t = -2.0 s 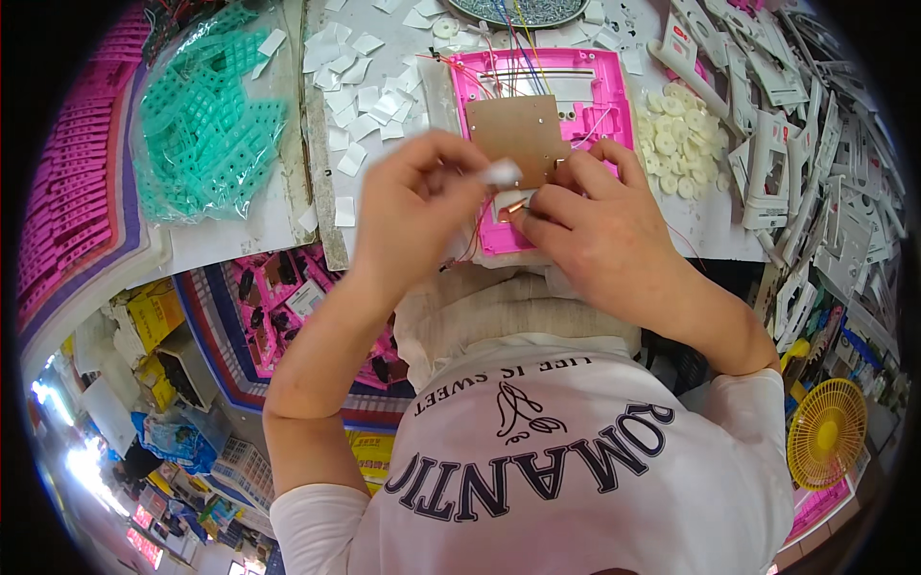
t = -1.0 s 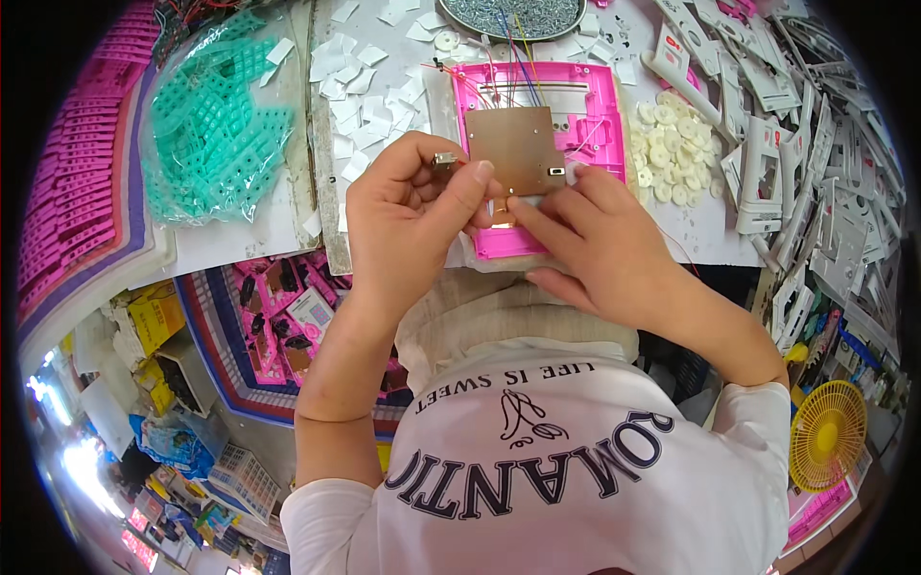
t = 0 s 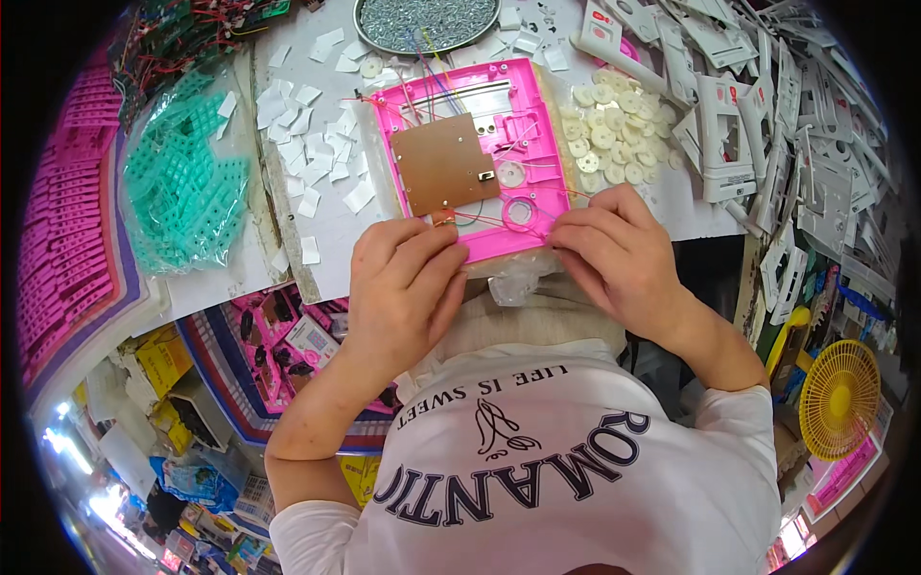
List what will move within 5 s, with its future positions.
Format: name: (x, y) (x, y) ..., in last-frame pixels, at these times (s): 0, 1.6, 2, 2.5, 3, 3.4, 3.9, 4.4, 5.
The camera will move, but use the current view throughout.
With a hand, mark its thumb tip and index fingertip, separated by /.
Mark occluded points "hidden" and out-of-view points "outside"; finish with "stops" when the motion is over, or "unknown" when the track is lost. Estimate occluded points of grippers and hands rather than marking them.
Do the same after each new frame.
brown circuit board with wires: (442, 164) (443, 164) (443, 165) (443, 165) (457, 173) (452, 177) (458, 176) (454, 172) (451, 169)
left hand: (448, 273)/(464, 247) (450, 266)/(457, 249) (529, 291)/(549, 234) (522, 285)/(545, 242) (438, 102)/(417, 81) (407, 161)/(405, 144) (416, 159)/(408, 148) (405, 129)/(396, 126) (400, 136)/(407, 117)
right hand: (566, 255)/(561, 235) (563, 248)/(561, 237) (571, 250)/(565, 226) (522, 153)/(523, 140) (468, 106)/(481, 97) (433, 105)/(434, 97) (414, 104)/(420, 97) (441, 106)/(452, 99) (467, 103)/(473, 93)

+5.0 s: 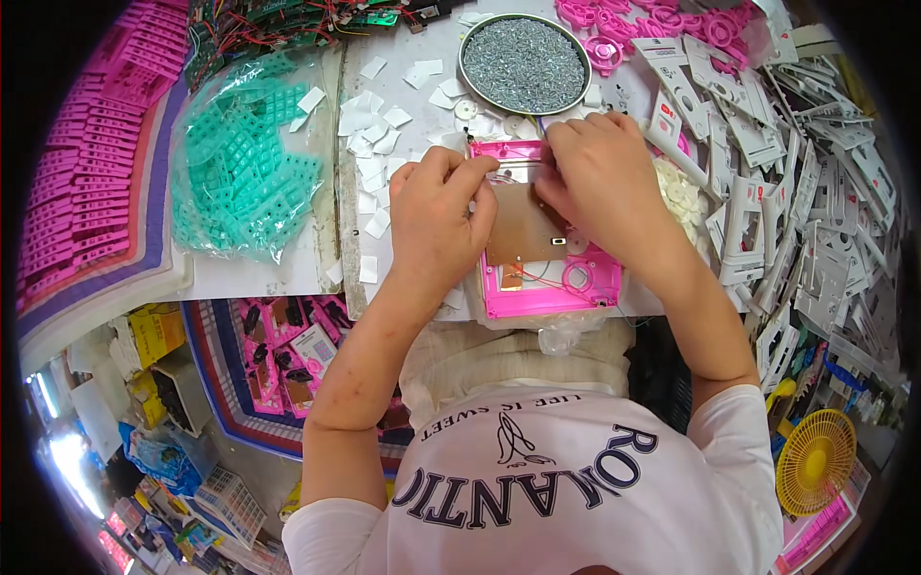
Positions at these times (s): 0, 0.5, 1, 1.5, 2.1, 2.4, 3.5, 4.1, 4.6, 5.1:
brown circuit board with wires: (521, 224) (520, 221) (524, 223) (521, 226) (533, 249) (543, 254) (524, 238) (521, 227) (530, 227) (532, 228)
left hand: (482, 182)/(492, 166) (487, 162)/(490, 154) (523, 149)/(518, 145) (514, 156)/(513, 146) (552, 192)/(553, 183) (555, 201)/(549, 191) (543, 177)/(536, 173) (522, 169)/(500, 148) (507, 211)/(505, 204) (518, 204)/(508, 202)
right hand: (548, 168)/(555, 160) (548, 301)/(518, 287) (549, 144)/(541, 121) (565, 208)/(565, 199) (572, 246)/(576, 231) (580, 240)/(584, 227) (585, 239)/(575, 203) (584, 235)/(570, 197) (578, 232)/(566, 195) (575, 232)/(566, 197)

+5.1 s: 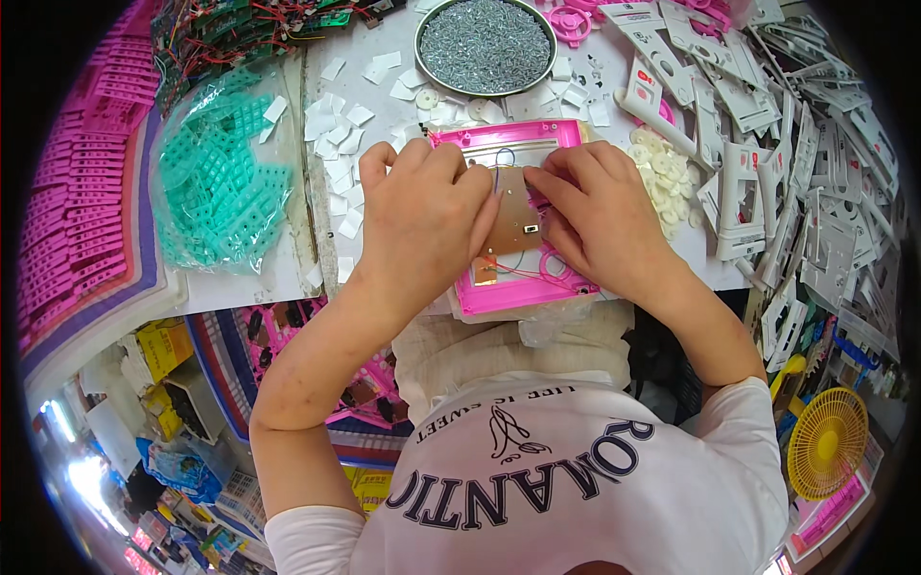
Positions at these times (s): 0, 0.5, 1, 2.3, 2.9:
left hand: (486, 191)/(475, 190) (390, 207)/(381, 223) (457, 210)/(461, 200) (497, 159)/(493, 152) (493, 156)/(488, 153)
right hand: (552, 214)/(538, 178) (550, 217)/(536, 180) (541, 211)/(520, 168) (538, 178)/(527, 134) (551, 188)/(542, 143)

